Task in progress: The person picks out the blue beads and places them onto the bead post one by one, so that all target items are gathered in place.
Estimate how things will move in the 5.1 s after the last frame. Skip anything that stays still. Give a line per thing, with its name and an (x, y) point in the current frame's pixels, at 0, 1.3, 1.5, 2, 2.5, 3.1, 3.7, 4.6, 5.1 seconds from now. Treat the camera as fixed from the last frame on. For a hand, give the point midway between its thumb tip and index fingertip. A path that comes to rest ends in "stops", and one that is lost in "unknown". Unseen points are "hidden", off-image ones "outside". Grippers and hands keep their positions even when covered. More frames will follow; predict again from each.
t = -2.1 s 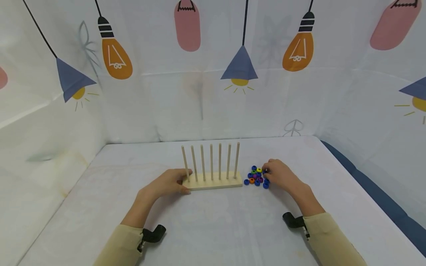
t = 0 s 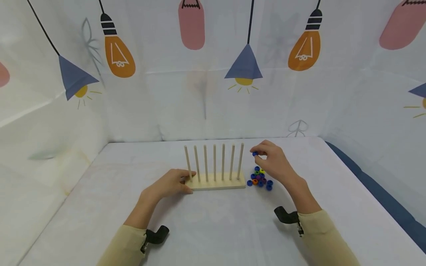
blue bead: (255, 154) (247, 142) (245, 142) (244, 142) (242, 146) (241, 153) (240, 161) (238, 172) (238, 176)
right hand: (255, 156) (246, 144) (243, 144) (242, 143) (241, 148) (241, 157) (240, 163) (238, 175) (238, 179)

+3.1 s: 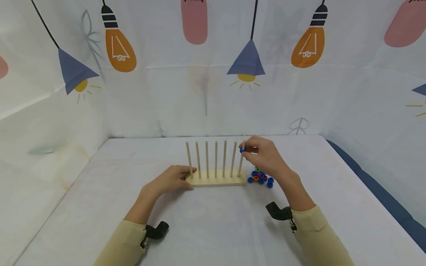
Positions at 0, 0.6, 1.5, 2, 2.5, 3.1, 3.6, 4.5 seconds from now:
blue bead: (242, 150) (241, 158) (239, 169) (239, 173) stops
right hand: (242, 154) (242, 160) (239, 172) (239, 176) (239, 179) (241, 177) (249, 176) (250, 180)

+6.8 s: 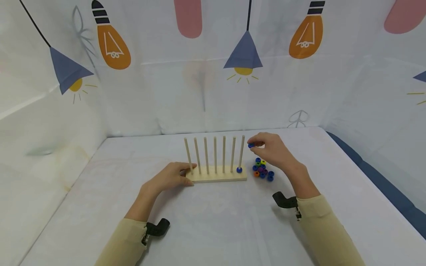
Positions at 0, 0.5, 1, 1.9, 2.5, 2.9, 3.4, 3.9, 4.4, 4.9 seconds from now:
blue bead: (251, 146) (251, 136) (251, 132) (244, 135) (243, 136) (243, 138) (242, 140) (242, 147) (241, 152) (240, 159)
right hand: (252, 146) (251, 138) (250, 133) (243, 135) (242, 137) (242, 138) (242, 142) (242, 149) (241, 155) (240, 161)

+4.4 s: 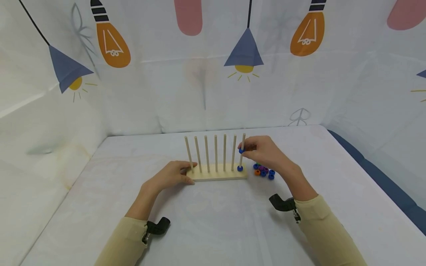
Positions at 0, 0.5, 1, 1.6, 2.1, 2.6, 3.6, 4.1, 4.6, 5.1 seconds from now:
blue bead: (242, 151) (241, 157) (240, 161) (240, 166) stops
right hand: (242, 154) (241, 160) (241, 164) (241, 169) (241, 170) (250, 165) (255, 167) (255, 169) (253, 168) (250, 163)

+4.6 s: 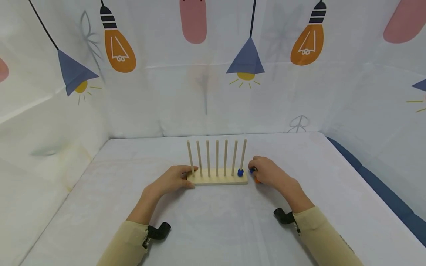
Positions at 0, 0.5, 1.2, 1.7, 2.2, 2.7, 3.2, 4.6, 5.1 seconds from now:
blue bead: (252, 170) (251, 167) (248, 163) (246, 159) (247, 155) (248, 151) (248, 147) (247, 138) (245, 140)
right hand: (254, 173) (251, 169) (248, 165) (246, 161) (246, 158) (247, 154) (248, 148) (248, 140) (245, 142)

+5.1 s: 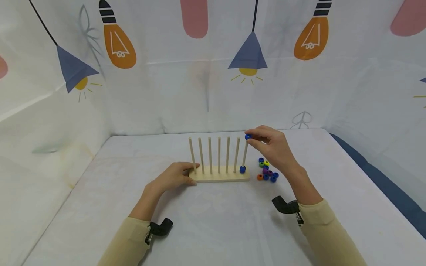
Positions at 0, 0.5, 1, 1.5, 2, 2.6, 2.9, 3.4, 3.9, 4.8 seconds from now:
blue bead: (248, 137) (247, 140) (245, 144) (245, 148) (244, 153) (243, 158) (243, 160) (243, 162) stops
right hand: (247, 138) (247, 142) (247, 147) (246, 150) (244, 155) (243, 161) (243, 162) (244, 165) (243, 168) (252, 160)

